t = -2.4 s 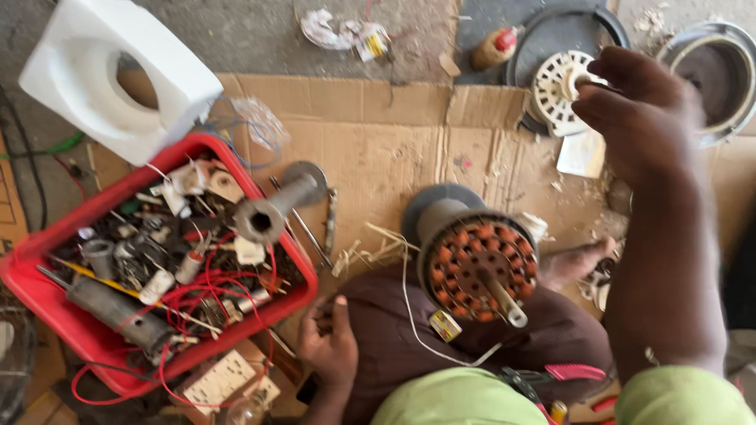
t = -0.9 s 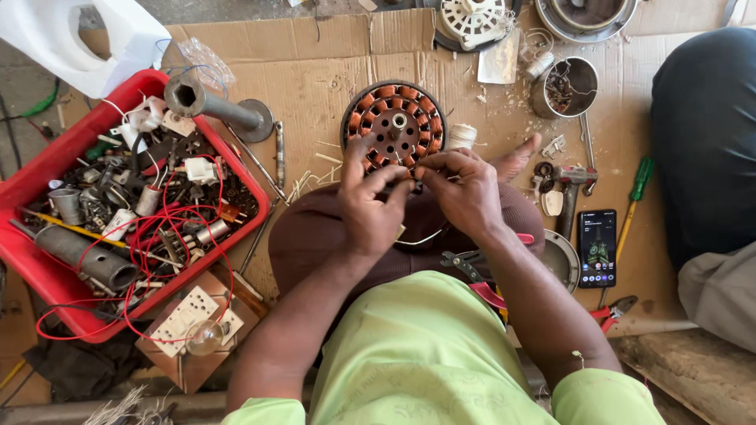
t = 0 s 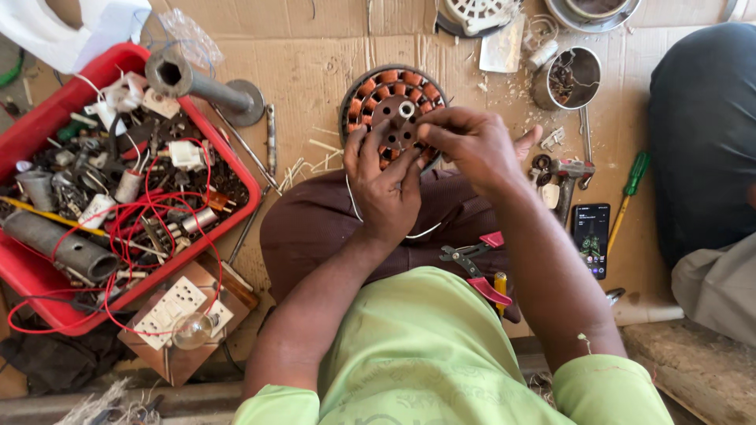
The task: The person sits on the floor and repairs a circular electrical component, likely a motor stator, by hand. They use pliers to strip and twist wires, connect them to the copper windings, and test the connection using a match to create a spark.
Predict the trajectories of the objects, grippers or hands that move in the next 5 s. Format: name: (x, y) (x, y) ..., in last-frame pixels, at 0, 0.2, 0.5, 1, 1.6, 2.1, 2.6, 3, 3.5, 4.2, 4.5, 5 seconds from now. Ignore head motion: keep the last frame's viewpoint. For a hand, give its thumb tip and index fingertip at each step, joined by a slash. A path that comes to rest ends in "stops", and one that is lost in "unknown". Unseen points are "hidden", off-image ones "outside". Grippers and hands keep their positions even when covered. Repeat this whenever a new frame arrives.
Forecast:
thin copper lead wire: (417, 132) (430, 146) (432, 150) (432, 136) (425, 134) (429, 135) (427, 157) (422, 161) (430, 150) (425, 155) (426, 157) (434, 151)
left hand: (418, 161)/(417, 147) (420, 158)/(417, 148) (421, 157)/(417, 148) (421, 148)/(424, 135) (416, 145)/(421, 138) (419, 144)/(422, 135) (422, 150)/(426, 139) (419, 152)/(429, 139) (414, 161)/(423, 145) (422, 165)/(422, 146) stops
right hand: (423, 130)/(423, 121) (435, 141)/(435, 130) (441, 154)/(441, 148) (439, 142)/(440, 130) (429, 134)/(431, 133) (435, 134)/(436, 130) (436, 183)/(437, 172) (419, 173)/(425, 157) (443, 162)/(441, 149) (433, 174)/(430, 160) (432, 175)/(429, 162) (440, 155)/(438, 147)

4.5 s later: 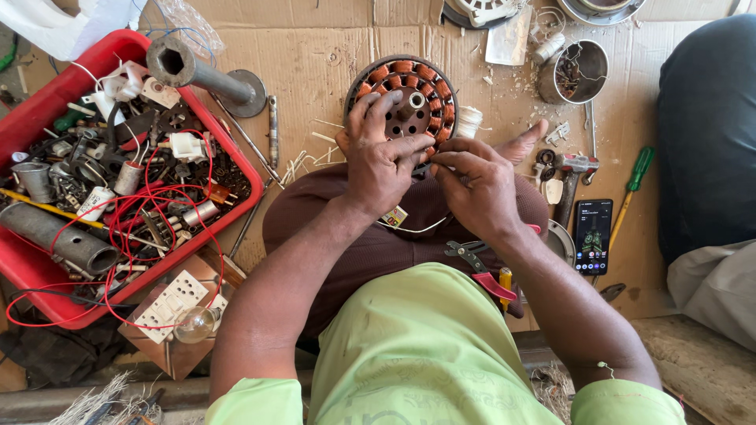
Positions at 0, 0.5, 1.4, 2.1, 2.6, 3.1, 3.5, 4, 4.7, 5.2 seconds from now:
right hand: (435, 169)/(433, 156) (444, 150)/(442, 141) (435, 150)/(443, 150) (442, 170)/(438, 150) (436, 168)/(433, 151) (437, 163)/(440, 145) (438, 157)/(439, 145) (441, 156)/(441, 145) (435, 167)/(441, 151) (433, 165)/(438, 151)

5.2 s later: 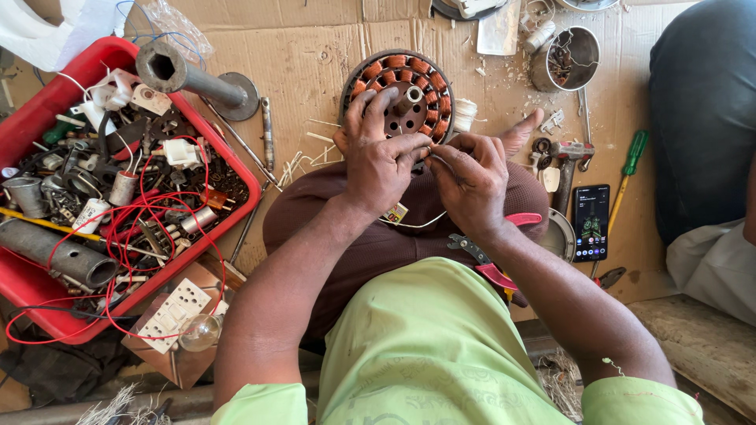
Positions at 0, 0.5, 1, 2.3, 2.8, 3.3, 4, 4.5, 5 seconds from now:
right hand: (431, 161)/(434, 146) (430, 160)/(438, 145) (433, 156)/(438, 146) (431, 158)/(438, 147) (439, 149)/(436, 156) (455, 171)/(447, 144) (438, 153)/(445, 150) (442, 176)/(450, 137) (434, 159)/(438, 144)

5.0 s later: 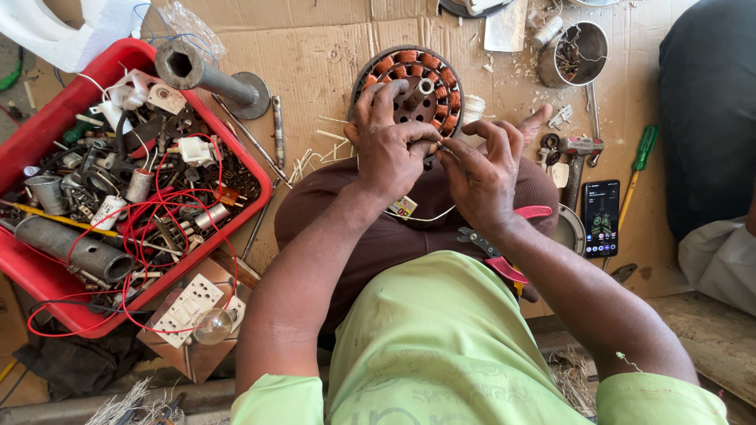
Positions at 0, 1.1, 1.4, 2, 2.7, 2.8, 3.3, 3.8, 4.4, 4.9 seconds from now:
thin copper lead wire: (439, 143) (438, 143) (440, 145) (444, 144) (437, 151) (437, 150) (424, 155) (432, 152) (430, 150) (444, 144)
left hand: (435, 148)/(437, 139) (434, 148)/(436, 142) (435, 149)/(437, 143) (437, 148)/(440, 141) (426, 155)/(432, 142) (425, 155)/(431, 142) (416, 158)/(421, 145) (414, 158)/(420, 142) (421, 152)/(429, 141) (427, 151)/(433, 139)
right hand: (443, 155)/(446, 141) (441, 160)/(445, 140) (444, 151)/(450, 144) (470, 154)/(469, 130) (445, 159)/(450, 150) (441, 159)/(447, 155) (439, 177)/(467, 150) (442, 166)/(446, 150) (432, 151)/(429, 154) (456, 158)/(463, 135)

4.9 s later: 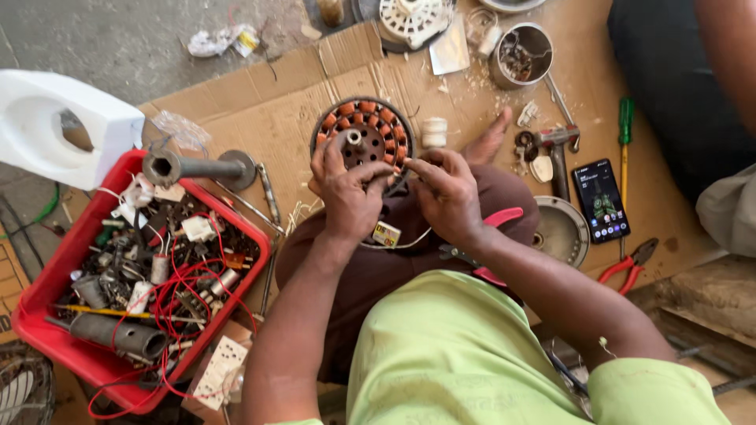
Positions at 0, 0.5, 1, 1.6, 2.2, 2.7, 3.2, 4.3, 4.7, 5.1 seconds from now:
right hand: (414, 180)/(409, 159) (403, 175)/(408, 168) (424, 186)/(422, 148) (401, 175)/(401, 164) (436, 159)/(420, 160) (409, 182)/(398, 166) (402, 187)/(402, 175) (405, 186)/(400, 174) (400, 185)/(403, 174) (397, 187)/(401, 181)

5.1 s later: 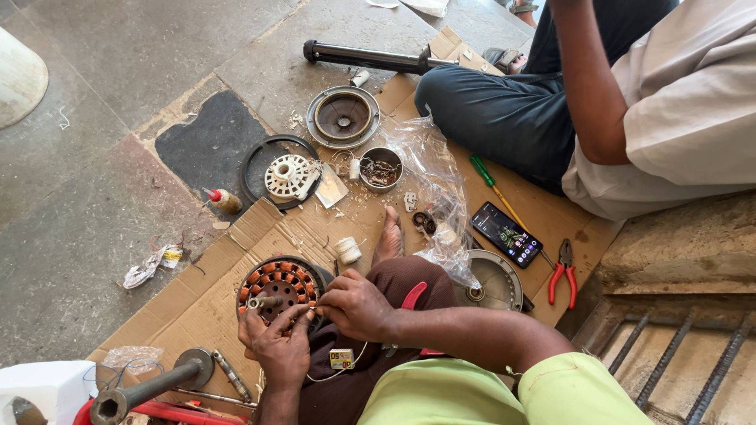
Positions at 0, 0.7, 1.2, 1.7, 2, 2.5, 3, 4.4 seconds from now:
right hand: (321, 312)/(324, 305) (334, 316)/(320, 297) (323, 311)/(322, 300) (344, 313)/(335, 295) (348, 298)/(327, 278) (322, 304)/(316, 296) (331, 290)/(333, 291) (340, 295)/(339, 287)

